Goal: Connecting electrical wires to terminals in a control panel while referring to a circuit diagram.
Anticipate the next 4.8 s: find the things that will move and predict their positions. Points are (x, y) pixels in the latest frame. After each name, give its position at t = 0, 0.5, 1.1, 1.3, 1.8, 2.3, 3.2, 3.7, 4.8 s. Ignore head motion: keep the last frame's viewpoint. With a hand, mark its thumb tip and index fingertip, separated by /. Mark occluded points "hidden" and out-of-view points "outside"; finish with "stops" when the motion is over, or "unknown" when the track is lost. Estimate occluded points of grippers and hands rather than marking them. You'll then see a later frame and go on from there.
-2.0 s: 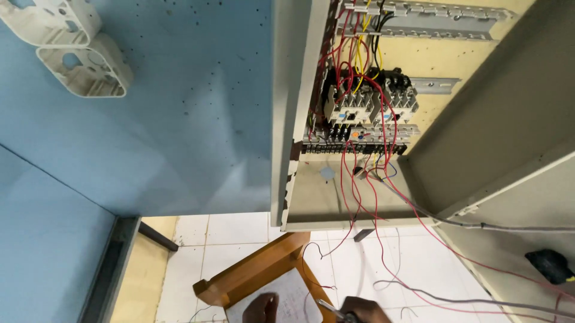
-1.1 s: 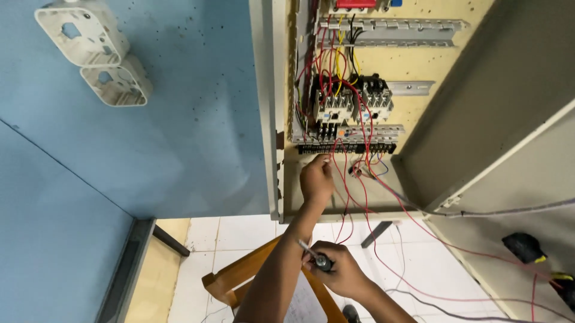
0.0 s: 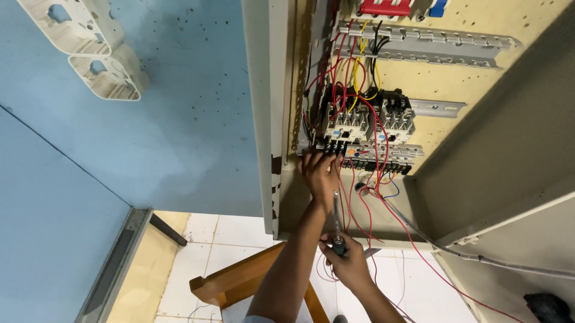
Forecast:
green-handled screwdriver: (338, 235) (347, 252) (353, 266) (365, 252) (362, 187) (352, 174) (343, 166) (343, 164) (343, 175)
right hand: (321, 245)/(322, 241) (329, 261)/(331, 260) (336, 271)/(338, 272) (351, 244)/(352, 237) (366, 189)/(368, 178) (358, 170)/(356, 159) (358, 160)/(358, 167) (358, 159)/(359, 166) (355, 169)/(354, 164)

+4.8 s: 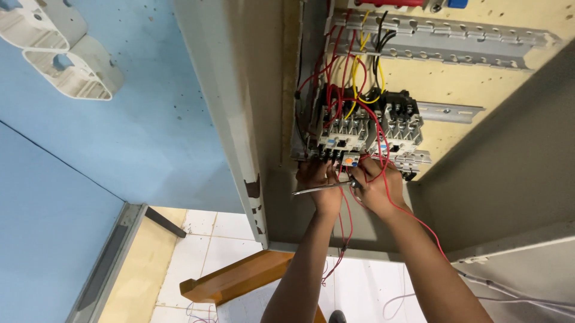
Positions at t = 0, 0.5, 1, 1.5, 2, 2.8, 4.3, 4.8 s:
green-handled screwdriver: (341, 184) (339, 184) (343, 188) (344, 191) (335, 243) (336, 234) (310, 230) (310, 230)
red wire: (341, 224) (340, 223) (347, 221) (341, 227) (318, 221) (301, 206) outside outside
left hand: (329, 165)/(330, 165) (333, 162)/(331, 160) (324, 161)/(321, 158) (337, 166)/(331, 164) (320, 193)/(321, 187) (295, 219)/(300, 205) outside outside
right hand: (355, 178)/(354, 173) (359, 186)/(353, 170) (355, 183)/(351, 170) (357, 189)/(352, 173) (320, 254)/(326, 250) (341, 249)/(338, 226) outside (298, 280)/(302, 273)

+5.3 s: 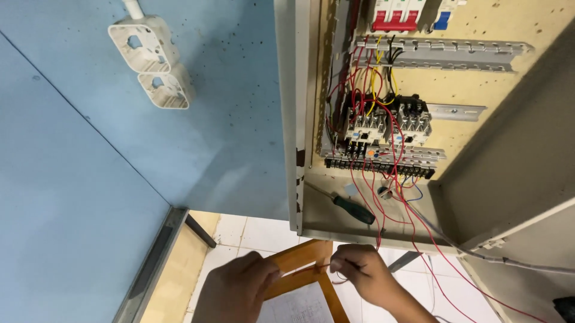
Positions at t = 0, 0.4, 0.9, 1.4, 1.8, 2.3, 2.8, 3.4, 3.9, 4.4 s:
red wire: (304, 269) (335, 237) (330, 261) (349, 218) (339, 184) (340, 218) (346, 216) (340, 217) (336, 169) (317, 153)
left hand: (275, 279)/(275, 277) (324, 244)/(324, 234) (317, 251)/(318, 258) (339, 219)/(341, 221) (343, 190)/(339, 186) (335, 155)/(333, 154) (331, 150)/(332, 150) (319, 164)/(321, 167) (327, 148)/(322, 148) (327, 152)/(322, 154)
right hand: (334, 257)/(333, 270) (359, 248)/(362, 263) (346, 269)/(343, 282) (352, 225)/(347, 214) (338, 189)/(334, 180) (325, 177)/(327, 180) (337, 171)/(333, 160) (322, 157)/(320, 154) (338, 176)/(334, 167) (331, 140)/(325, 130)

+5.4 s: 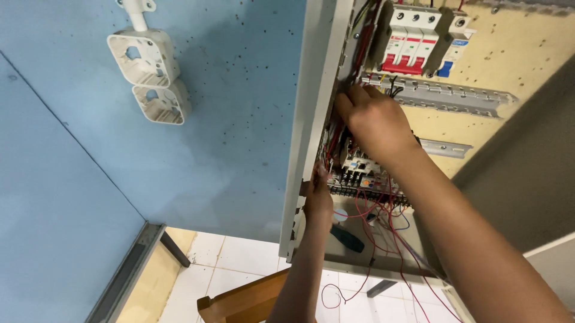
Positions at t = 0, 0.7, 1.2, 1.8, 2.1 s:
red wire: (327, 153) (332, 126) (339, 113) (331, 144) (340, 148)
left hand: (321, 170)/(326, 168) (334, 129)/(329, 120) (334, 117)/(332, 103) (341, 188)/(357, 190) (315, 115)/(311, 114)
right hand: (353, 108)/(346, 105) (346, 103)/(337, 100) (346, 99)/(337, 96) (361, 102)/(338, 86) (348, 113)/(349, 119)

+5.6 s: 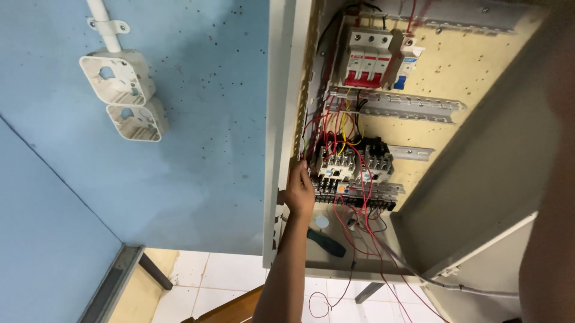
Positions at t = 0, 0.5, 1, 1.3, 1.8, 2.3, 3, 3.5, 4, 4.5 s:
red wire: (316, 126) (406, 41) (383, 56) (394, 111) (351, 109) (336, 108) (356, 103) (375, 107) (363, 111) (356, 113)
left hand: (304, 165)/(306, 162) (312, 138)/(311, 127) (303, 103)/(316, 83) (313, 95)/(318, 86) (322, 93)/(328, 91) (321, 100)/(325, 94) (321, 101)/(322, 107) (311, 110)/(320, 108) (309, 161)/(305, 156) (304, 184)/(303, 178)

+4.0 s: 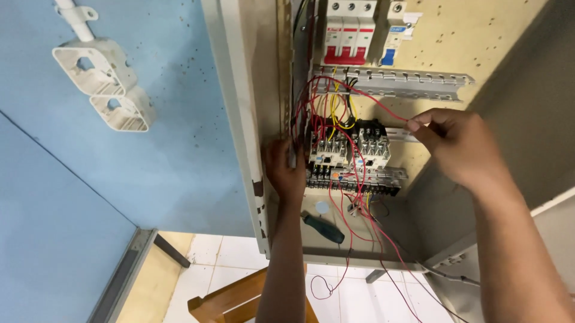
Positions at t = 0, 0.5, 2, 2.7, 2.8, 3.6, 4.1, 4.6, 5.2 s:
red wire: (350, 89) (345, 92) (388, 87) (398, 103) (398, 109) (409, 131) (413, 121) (390, 109) (398, 89)
left hand: (297, 145)/(291, 141) (296, 168)/(295, 163) (335, 107)/(342, 78) (342, 115)/(365, 81) (351, 117)/(371, 80) (348, 123)/(355, 90) (356, 124)/(361, 84) (356, 123)/(369, 88) (361, 121)/(385, 86)
right hand: (415, 125)/(409, 133) (400, 133)/(396, 144) (434, 94)/(445, 112) (453, 131)/(455, 115) (453, 148)/(450, 131) outside (552, 85)/(526, 87) (415, 143)/(415, 143) (397, 126)/(402, 134)

